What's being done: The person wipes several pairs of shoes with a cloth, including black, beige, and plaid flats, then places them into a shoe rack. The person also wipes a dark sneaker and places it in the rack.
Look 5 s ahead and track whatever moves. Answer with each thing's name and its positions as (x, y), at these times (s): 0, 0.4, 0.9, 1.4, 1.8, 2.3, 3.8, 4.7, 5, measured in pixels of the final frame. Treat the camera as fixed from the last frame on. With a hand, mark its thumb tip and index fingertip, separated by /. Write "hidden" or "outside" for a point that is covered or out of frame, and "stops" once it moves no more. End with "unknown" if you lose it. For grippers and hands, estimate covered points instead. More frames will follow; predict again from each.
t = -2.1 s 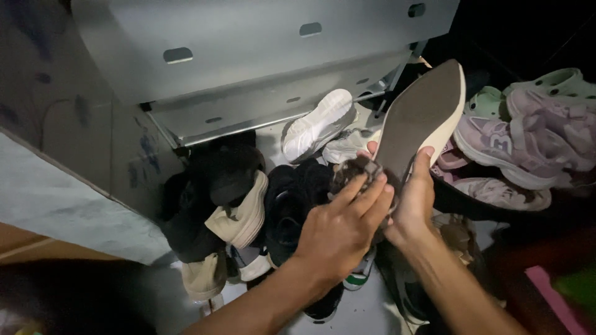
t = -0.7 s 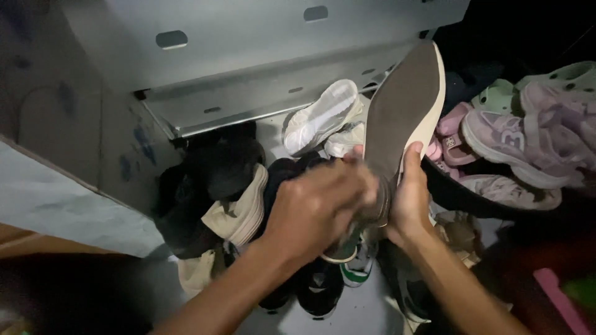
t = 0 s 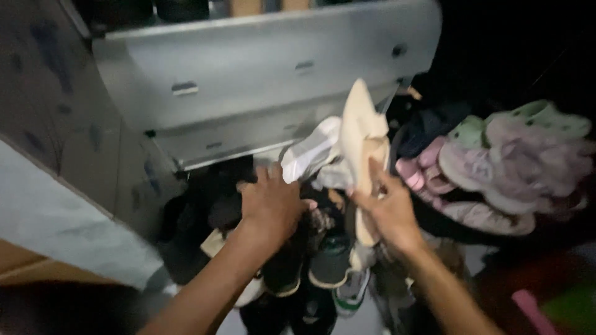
beige pointed heeled shoe: (365, 154) (385, 137) (423, 36) outside outside outside outside hidden hidden
dark brown checked cloth: (312, 216) (288, 209) stops
left hand: (312, 204)/(288, 195) (400, 241)/(386, 171) (417, 131)/(424, 93) outside outside outside (356, 81)/(360, 74) (345, 209)/(345, 191) (367, 225)/(366, 209)
right hand: (350, 192)/(370, 162) (372, 162)/(398, 139) (410, 77)/(418, 55) outside outside outside (348, 82)/(338, 97) (405, 221)/(403, 211) (376, 247)/(394, 230)

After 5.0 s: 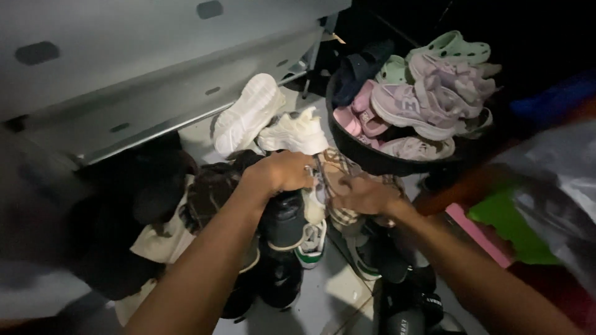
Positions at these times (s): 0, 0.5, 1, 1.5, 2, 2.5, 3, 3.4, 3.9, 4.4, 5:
dark brown checked cloth: (214, 191) (214, 191) (214, 191) (214, 191) (201, 190) (211, 118) (206, 120) (260, 127) (219, 90) (290, 185) (302, 164)
beige plaid flat shoe: (338, 186) (348, 179) (321, 133) (287, 139) (292, 149) (283, 158) (299, 160) (296, 162) (315, 158) (323, 127) (329, 115)
left hand: (318, 182)/(314, 166) (332, 168)/(328, 161) (316, 130)/(306, 106) (260, 125)/(220, 83) (226, 142)/(223, 144) (266, 134)/(239, 86) (259, 127)/(251, 76) (317, 163)/(335, 122) (249, 97)/(244, 52) (297, 181)/(301, 148) (325, 188)/(333, 170)
right hand: (330, 200)/(343, 180) (346, 181)/(348, 177) (327, 184)/(334, 164) (298, 139)/(298, 131) (291, 152)/(283, 150) (284, 141)/(280, 111) (313, 140)/(294, 130) (334, 141)/(296, 123) (347, 146)/(331, 142) (349, 127)/(333, 123) (365, 127)/(334, 131)

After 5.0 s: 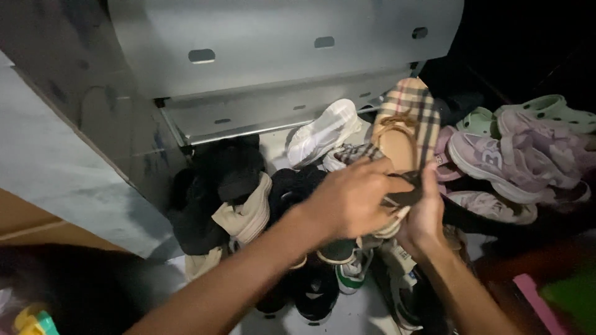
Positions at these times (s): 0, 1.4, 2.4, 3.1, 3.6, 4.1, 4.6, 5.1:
dark brown checked cloth: (384, 177) (387, 176) (399, 201) (337, 141) (378, 142) (378, 206) (364, 116) (376, 196)
beige plaid flat shoe: (400, 149) (407, 164) (407, 162) (416, 168) (389, 211) (406, 162) (383, 194) (417, 160)
left hand: (387, 212)/(397, 198) (357, 212)/(390, 168) (363, 222)/(401, 197) (319, 150)/(322, 111) (357, 175)/(418, 134) (360, 228)/(412, 198) (350, 140)/(384, 101) (386, 224)/(422, 204)
right hand: (437, 166)/(404, 164) (421, 146)/(386, 146) (429, 153)/(431, 146) (446, 137)/(405, 142) (425, 163)/(400, 158) (446, 148)/(393, 140) (403, 160)/(371, 166) (456, 140)/(411, 150)

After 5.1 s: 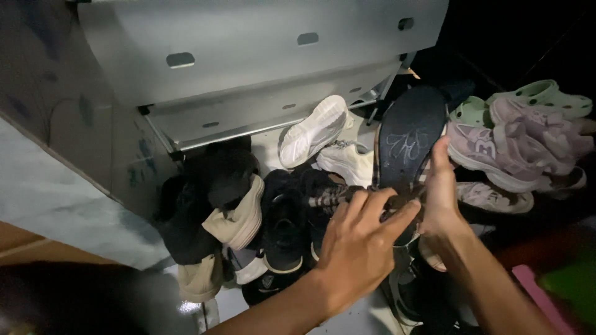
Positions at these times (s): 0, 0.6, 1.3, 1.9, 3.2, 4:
dark brown checked cloth: (363, 200) (367, 223) (342, 200) (323, 194) stops
beige plaid flat shoe: (408, 158) (428, 149) (397, 169) (386, 112) outside outside
left hand: (378, 226)/(413, 205) (360, 228)/(384, 208) (333, 195)/(337, 175) (395, 201)/(409, 116) outside outside
right hand: (446, 136)/(402, 147) (478, 116)/(417, 112) (404, 147)/(424, 134) (395, 125)/(399, 100) outside outside

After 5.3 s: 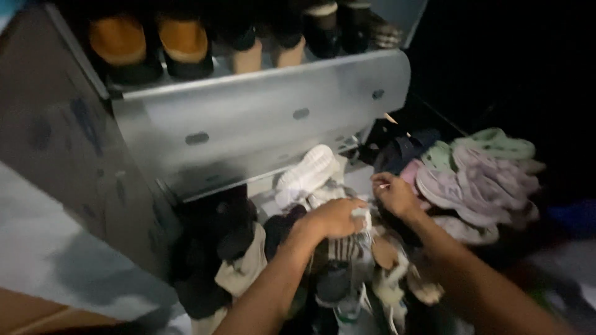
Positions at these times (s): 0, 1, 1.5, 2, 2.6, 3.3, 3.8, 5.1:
dark brown checked cloth: (343, 244) (343, 244) (343, 244) (343, 244) (332, 251) (325, 207) (338, 208) (350, 223)
beige plaid flat shoe: (424, 284) (430, 288) (442, 256) (383, 208) (357, 224) (351, 242) (374, 263) (373, 229)
left hand: (362, 221)/(364, 207) (422, 316)/(433, 269) (441, 271)/(450, 237) (387, 225)/(390, 194) (331, 268)/(333, 238) (320, 212)/(321, 173) (353, 228)/(366, 220) (361, 247)/(367, 231)
right hand: (377, 189)/(372, 180) (420, 278)/(430, 281) (423, 238)/(425, 235) (402, 162)/(385, 174) (374, 187)/(349, 197) (335, 213)/(339, 187) (352, 234)/(347, 245) (385, 200)/(371, 196)

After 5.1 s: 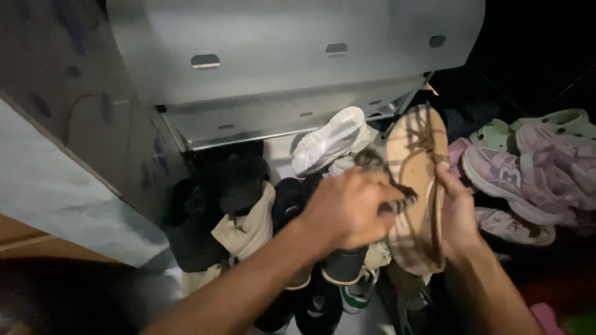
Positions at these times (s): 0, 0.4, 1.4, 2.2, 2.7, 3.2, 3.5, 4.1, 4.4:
dark brown checked cloth: (384, 181) (393, 150) (395, 166) (374, 170) (375, 191) (388, 194) (396, 176) (391, 183) (391, 212)
beige plaid flat shoe: (416, 189) (408, 195) (428, 179) (417, 177) (409, 180) (401, 185) (414, 186) (408, 188) (423, 179)
left hand: (390, 216)/(399, 200) (374, 171)/(388, 138) (380, 200)/(394, 157) (384, 178)/(371, 155) (374, 209)/(372, 205) (384, 163)/(377, 154) (372, 172)/(370, 153) (389, 202)/(393, 171) (390, 221)/(390, 218)
right hand: (428, 166)/(409, 163) (424, 164)/(403, 164) (465, 143)/(411, 142) (442, 145)/(403, 147) (427, 163)/(420, 145) (400, 160)/(398, 152) (426, 153)/(409, 152) (423, 167)/(425, 160) (447, 161)/(427, 156)

